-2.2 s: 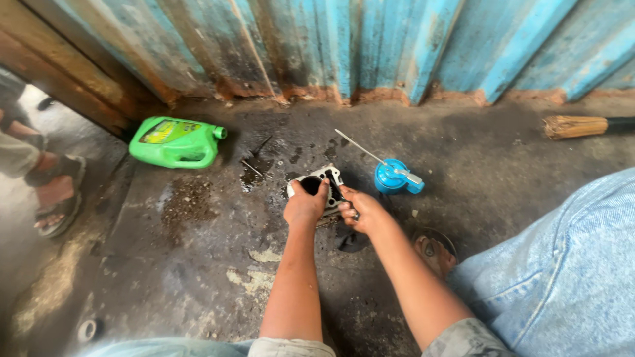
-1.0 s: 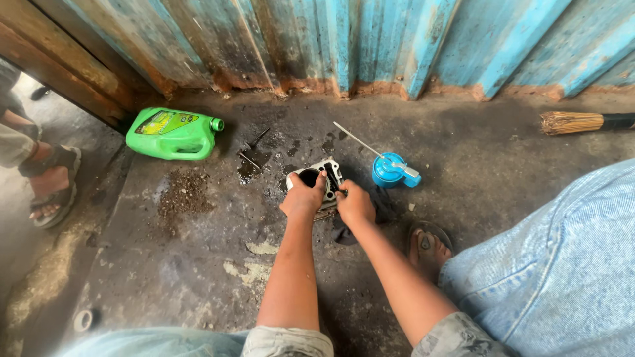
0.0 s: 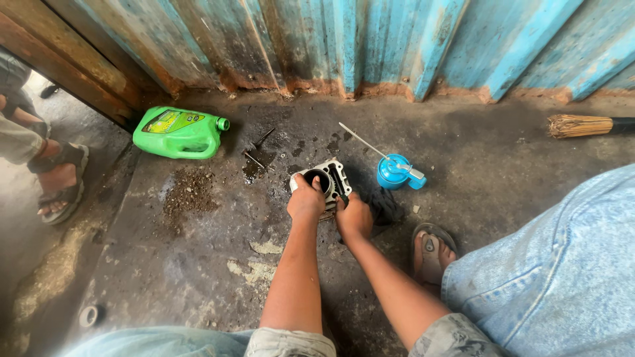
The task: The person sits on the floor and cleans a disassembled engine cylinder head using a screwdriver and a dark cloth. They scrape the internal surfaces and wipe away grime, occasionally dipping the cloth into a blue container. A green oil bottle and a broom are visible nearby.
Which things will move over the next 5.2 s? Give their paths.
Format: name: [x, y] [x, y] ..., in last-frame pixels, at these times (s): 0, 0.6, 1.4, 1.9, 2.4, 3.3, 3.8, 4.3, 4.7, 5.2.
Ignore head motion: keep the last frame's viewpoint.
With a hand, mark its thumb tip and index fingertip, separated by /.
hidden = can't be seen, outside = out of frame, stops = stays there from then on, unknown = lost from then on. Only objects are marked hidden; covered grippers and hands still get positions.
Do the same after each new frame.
metal engine cylinder block: [321, 186] [325, 189] [325, 191] [326, 190] [324, 189] [319, 190] [322, 190] [327, 203] stops
green-handled screwdriver: [342, 197] [351, 185] [366, 181] [363, 180] [360, 181] [347, 161] [352, 173] [336, 174] [336, 166] [321, 157]
left hand: [316, 178]/[295, 176] [316, 179]/[293, 179] [317, 181]/[291, 177] [316, 181]/[290, 178] [315, 183]/[290, 178] [313, 182]/[292, 179] [312, 183]/[290, 177] [331, 198]/[301, 166] [358, 171]/[354, 154] [337, 153]/[335, 159]
right hand: [338, 198]/[348, 202] [348, 184]/[365, 197] [371, 182]/[375, 178] [365, 180]/[380, 180] [363, 179]/[380, 185] [351, 157]/[356, 148] [353, 165]/[358, 157] [313, 141]/[317, 124] [301, 106]/[303, 51] [363, 94]/[371, 74]

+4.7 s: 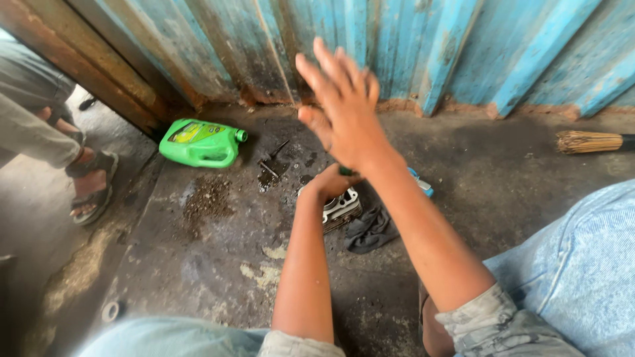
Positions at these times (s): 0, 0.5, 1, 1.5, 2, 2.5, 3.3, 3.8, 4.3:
metal engine cylinder block: [333, 203] [333, 203] [333, 203] [333, 203] [333, 203] [333, 203] [298, 201] [304, 204] [304, 204]
green-handled screwdriver: [342, 174] [328, 164] [326, 164] [330, 170] hidden hidden hidden [333, 192] [336, 176]
left hand: [363, 178]/[360, 162] [343, 160]/[342, 167] [342, 156]/[345, 161] [346, 163]/[347, 159] [358, 189]/[355, 172] [319, 175]/[320, 166] [343, 215]/[330, 184] [344, 221]/[323, 177] [342, 218]/[323, 174]
right hand: [306, 117]/[310, 68] [367, 106]/[375, 88] [388, 101]/[384, 91] [376, 105]/[374, 98] [316, 168]/[312, 166] [336, 169]/[337, 167] [305, 181]/[310, 188] [322, 159]/[322, 176] [330, 122]/[327, 144]

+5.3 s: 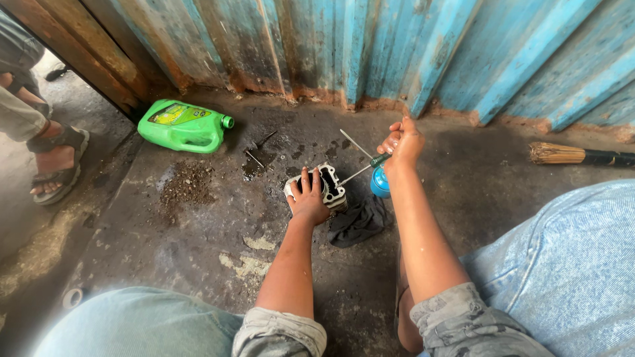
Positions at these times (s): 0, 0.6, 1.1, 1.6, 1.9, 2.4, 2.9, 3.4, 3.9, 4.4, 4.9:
green-handled screwdriver: [368, 166] [371, 169] [362, 169] [360, 170] [318, 165] [330, 162] [343, 159] [338, 174] [340, 173] [342, 172] [353, 165]
right hand: [407, 116]/[396, 128] [405, 121]/[395, 132] [391, 121]/[382, 133] [368, 124]/[363, 135] [322, 144]/[317, 155] [320, 150]/[312, 148] [339, 173]/[334, 163] [313, 86]/[322, 64] [334, 143]/[336, 136] [324, 121]/[319, 136] [334, 114]/[332, 118]

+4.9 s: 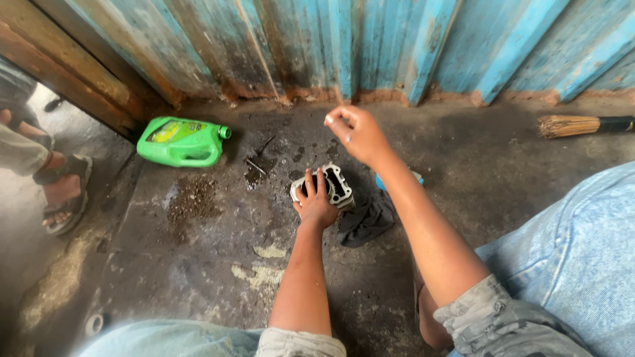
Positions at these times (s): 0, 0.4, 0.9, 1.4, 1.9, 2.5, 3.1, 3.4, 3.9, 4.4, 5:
green-handled screwdriver: [354, 164] [362, 158] [352, 169] [356, 168] [359, 176] [351, 192] [343, 208] [347, 212] [339, 201] [341, 201] [344, 218]
left hand: [333, 209]/[318, 169] [330, 204]/[322, 169] [325, 202]/[319, 165] [315, 203]/[319, 167] [315, 195]/[320, 169] [319, 189]/[320, 168] [310, 191]/[315, 173] [309, 188]/[314, 170] [315, 188]/[313, 170] stops
right hand: [327, 114]/[327, 119] [357, 93]/[348, 100] [368, 107]/[358, 115] [377, 112]/[368, 122] [384, 127]/[377, 131] [361, 180]/[361, 179] [350, 214]/[351, 206] [352, 225]/[350, 216] [342, 218]/[338, 197] [348, 218]/[340, 200] [361, 244]/[344, 220]

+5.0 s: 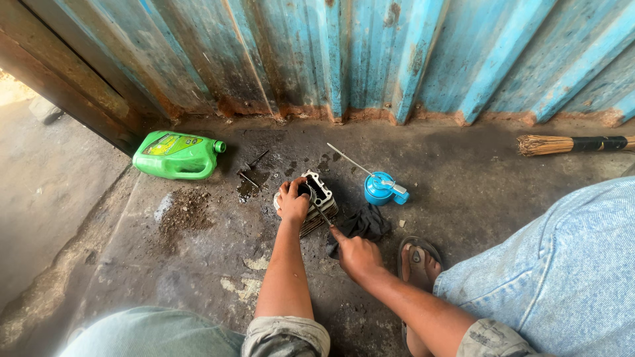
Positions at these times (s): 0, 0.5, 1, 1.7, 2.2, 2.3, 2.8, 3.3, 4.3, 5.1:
green-handled screwdriver: [331, 226] [331, 230] [328, 235] [328, 235] [324, 249] [322, 268] [318, 290] stops
dark cloth: [363, 224] [363, 224] [363, 224] [363, 224] [363, 224] [363, 224] [351, 220] [314, 195] [330, 205] [335, 208]
left hand: [307, 198]/[304, 180] [305, 197]/[302, 180] [304, 197]/[303, 180] [306, 197]/[303, 179] [307, 196]/[304, 179] [307, 196]/[304, 179] [307, 197]/[305, 178] [301, 191]/[297, 175] [304, 194]/[289, 176] [303, 193]/[288, 174]
right hand: [348, 250]/[331, 227] [339, 249]/[332, 228] [332, 254]/[328, 234] [335, 254]/[329, 234] [333, 266]/[325, 250] [326, 274]/[327, 268] [341, 233]/[341, 223] [314, 200]/[322, 189] [320, 188]/[316, 181] [316, 225]/[304, 218]

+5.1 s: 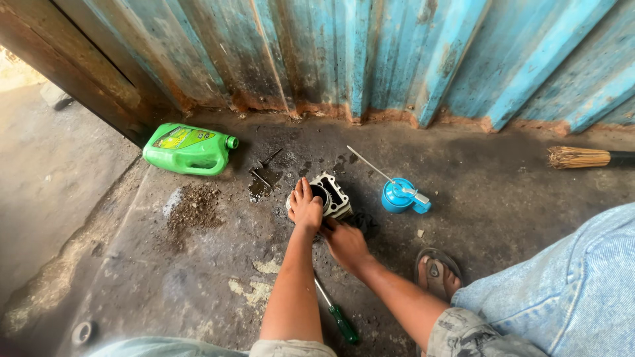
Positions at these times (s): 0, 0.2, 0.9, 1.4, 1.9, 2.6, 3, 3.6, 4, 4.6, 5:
dark cloth: [355, 223] [332, 217] [332, 211] [326, 214] [328, 213] [328, 208] [330, 206] [354, 216] [337, 217] [353, 215] [339, 213]
right hand: [330, 234]/[318, 227] [339, 221]/[334, 214] [335, 202]/[330, 198] [330, 203]/[326, 196] [329, 205]/[330, 195] [329, 204]/[330, 195] [329, 203]/[332, 194] [325, 224]/[324, 220] [341, 210]/[343, 201] [364, 193]/[373, 195] [336, 199]/[344, 192]

